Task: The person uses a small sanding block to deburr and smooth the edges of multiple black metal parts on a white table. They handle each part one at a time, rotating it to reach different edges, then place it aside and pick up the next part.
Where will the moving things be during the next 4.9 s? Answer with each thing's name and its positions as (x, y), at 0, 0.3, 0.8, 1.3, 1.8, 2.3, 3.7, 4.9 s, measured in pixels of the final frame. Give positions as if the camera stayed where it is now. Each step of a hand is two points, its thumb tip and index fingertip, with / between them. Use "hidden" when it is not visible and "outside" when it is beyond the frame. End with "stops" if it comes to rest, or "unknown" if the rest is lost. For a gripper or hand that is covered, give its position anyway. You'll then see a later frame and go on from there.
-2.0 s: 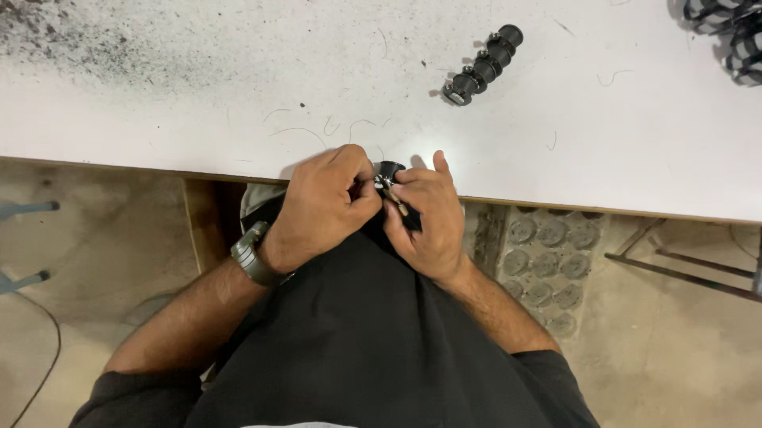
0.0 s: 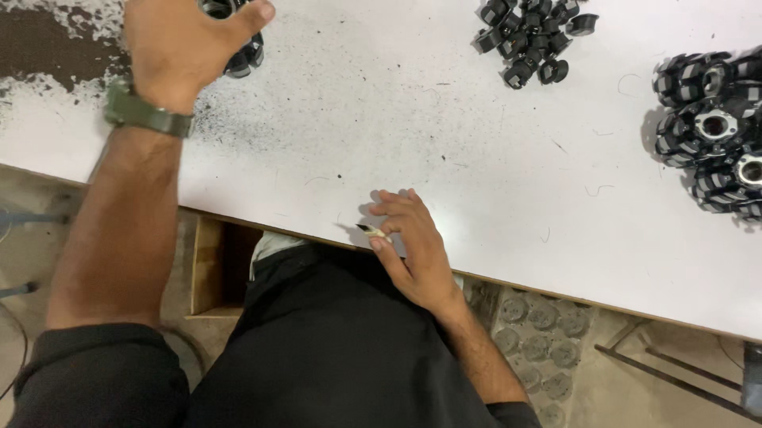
small blade with taped handle: (374, 232) (419, 238) (449, 230) (435, 226) (430, 234) (420, 242) stops
black stator with metal hub: (224, 21) (268, 85) (328, 160) (399, 227) stops
left hand: (277, 15)/outside (280, 117)/outside (357, 205)/(348, 95) (404, 243)/(401, 215) (378, 247)/(379, 225) (399, 234)/(397, 222) (403, 228)/(402, 220) (397, 228)/(396, 225)
right hand: (374, 240)/(381, 234) (417, 244)/(422, 238) (445, 241)/(462, 231) (433, 238)/(448, 227) (422, 232)/(431, 224) (414, 246)/(426, 239) stops

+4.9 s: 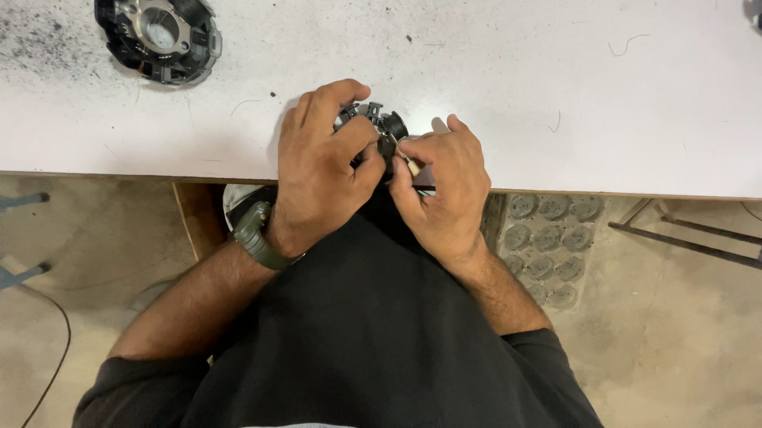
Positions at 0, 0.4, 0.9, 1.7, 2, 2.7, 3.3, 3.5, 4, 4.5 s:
small blade with taped handle: (405, 156) (402, 158) (418, 156) (409, 152) (409, 155) (399, 160) (395, 157) (393, 156) (408, 149) (510, 95)
black stator with metal hub: (370, 140) (367, 140) (364, 148) (370, 148) (371, 148) (382, 152) (381, 152) (381, 151) (393, 146) (506, 54)
black stator with metal hub: (156, 26) (156, 26) (156, 26) (156, 26) (156, 26) (156, 26) (156, 26) (156, 26) (156, 26) (279, 94)
left hand: (370, 143)/(367, 140) (364, 146)/(368, 136) (341, 136)/(333, 122) (359, 131)/(368, 116) (355, 144)/(364, 135) (364, 140)/(364, 126) (356, 154)/(355, 141) (357, 154)/(356, 141) (321, 119)/(309, 96) (328, 132)/(259, 9)
right hand: (400, 160)/(408, 149) (395, 158)/(399, 148) (411, 157)/(422, 149) (400, 155)/(409, 148) (400, 155)/(409, 148) (391, 158)/(399, 151) (385, 161)/(396, 155) (386, 159)/(395, 154) (404, 148)/(411, 142) (489, 106)/(518, 96)

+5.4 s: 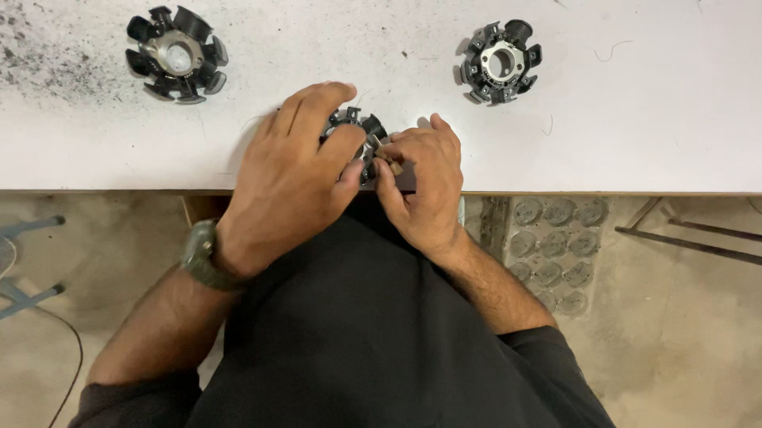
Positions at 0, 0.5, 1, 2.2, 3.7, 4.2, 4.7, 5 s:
small blade with taped handle: (388, 158) (384, 156) (389, 153) (393, 147) (381, 166) (396, 155) (486, 107) (399, 152)
black stator with metal hub: (352, 146) (350, 145) (354, 143) (351, 151) (364, 157) (381, 157) (470, 116) (470, 115)
black stator with metal hub: (175, 53) (175, 53) (175, 53) (175, 53) (175, 53) (175, 53) (310, 132) (327, 145)
left hand: (352, 163)/(348, 138) (349, 153)/(347, 141) (355, 144)/(347, 143) (349, 145)/(340, 128) (338, 154)/(341, 142) (319, 134)/(303, 113) (347, 164)/(297, 83) (341, 163)/(323, 131)
right hand: (379, 162)/(387, 149) (377, 158)/(380, 148) (380, 158)/(390, 148) (385, 148)/(391, 141) (374, 165)/(378, 157) (393, 157)/(396, 148) (481, 115)/(493, 110) (401, 158)/(409, 150)

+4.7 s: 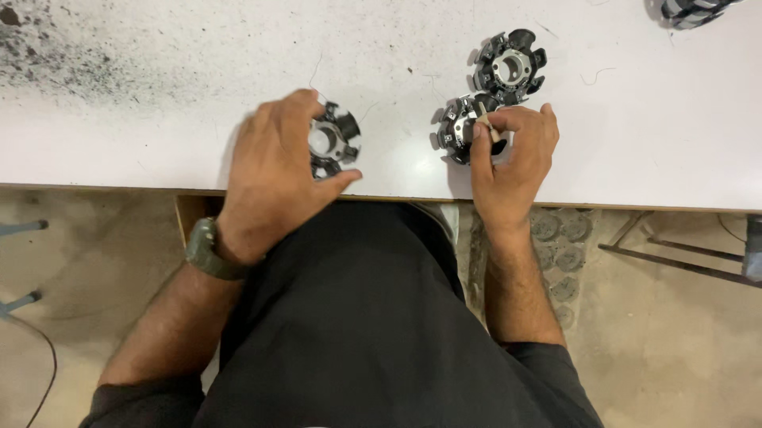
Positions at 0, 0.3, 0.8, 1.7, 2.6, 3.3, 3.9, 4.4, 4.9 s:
small blade with taped handle: (487, 122) (406, 161) (377, 168) (380, 163) (393, 159) (386, 160) (381, 177) (380, 182) (363, 165)
black stator with metal hub: (323, 139) (338, 152) (342, 156) (345, 157) (342, 159) (345, 164) (359, 176) stops
left hand: (355, 171)/(314, 92) (350, 169)/(336, 138) (341, 158)/(342, 145) (346, 160)/(339, 156) (332, 157)/(315, 141) (339, 148)/(340, 137) (346, 158)/(345, 145) (337, 175)/(337, 164) (339, 174)/(337, 158)
right hand: (481, 130)/(494, 125) (407, 167)/(416, 159) (372, 171)/(376, 162) (372, 167)/(379, 158) (386, 163)/(392, 155) (377, 161)/(383, 156) (372, 177)/(376, 169) (369, 181)/(375, 174) (364, 179)/(368, 172)

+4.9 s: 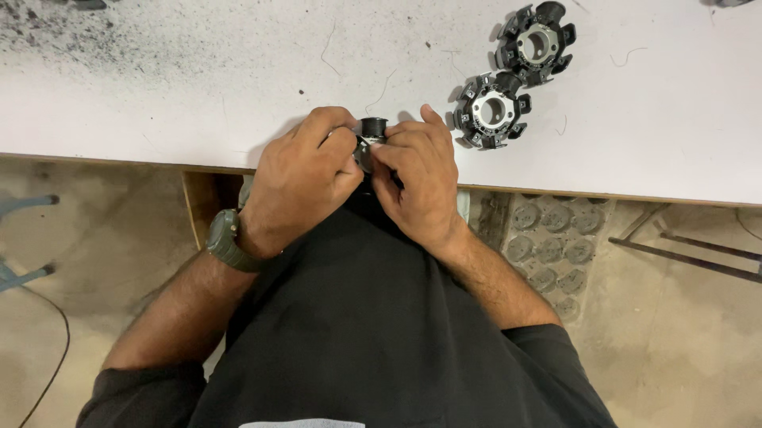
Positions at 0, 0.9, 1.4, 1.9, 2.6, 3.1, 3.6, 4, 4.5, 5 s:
small blade with taped handle: (376, 145) (604, 147) (608, 137) (593, 119) (494, 142) (493, 114) (447, 151) (430, 160) stops
black stator with metal hub: (536, 45) (551, 38) hidden hidden hidden hidden hidden hidden hidden hidden
black stator with metal hub: (492, 111) (537, 103) hidden hidden hidden hidden hidden hidden hidden hidden
black stator with metal hub: (370, 153) (529, 85) hidden hidden hidden hidden hidden hidden hidden hidden
black stator with metal hub: outside outside outside outside (411, 151) (431, 127) (401, 144) stops
left hand: (351, 153)/(350, 136) (545, 139)/(599, 26) (598, 70)/outside outside (394, 202)/(435, 97) (431, 183)/(482, 94) (404, 176)/(422, 129) (402, 154)/(399, 135) (404, 158)/(404, 144) (397, 144)/(394, 139)
right hand: (377, 160)/(381, 152) (605, 160)/(618, 159) (605, 151)/(622, 150) (595, 133)/(612, 131) (497, 150)/(513, 140) (490, 133)/(511, 119) (441, 160)/(458, 149) (423, 163)/(435, 154) (422, 158)/(433, 147) (422, 157)/(435, 147)

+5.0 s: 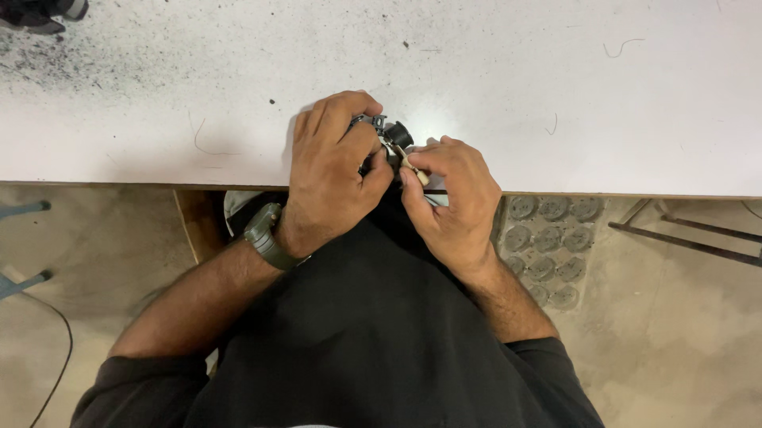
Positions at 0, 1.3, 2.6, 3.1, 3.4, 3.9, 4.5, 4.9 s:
small blade with taped handle: (412, 165) (417, 157) (402, 168) (392, 166) (386, 154) (521, 103) (527, 97) (375, 152)
black stator with metal hub: (377, 149) (373, 157) (383, 161) (379, 162) (380, 161) (503, 106) (524, 99) (524, 100)
black stator with metal hub: (33, 7) (33, 7) (33, 7) (33, 7) (33, 7) (82, 6) (345, 151) (339, 145)
left hand: (378, 153)/(374, 149) (369, 153)/(366, 122) (352, 148)/(358, 130) (354, 152)/(352, 138) (347, 159)/(346, 149) (154, 39)/outside (363, 174)/(359, 118) (341, 147)/(331, 135)
right hand: (403, 167)/(415, 157) (412, 156)/(424, 148) (394, 168)/(400, 162) (386, 168)/(393, 162) (386, 165)/(391, 161) (515, 108)/(531, 102) (518, 108)/(550, 92) (371, 161)/(380, 147)

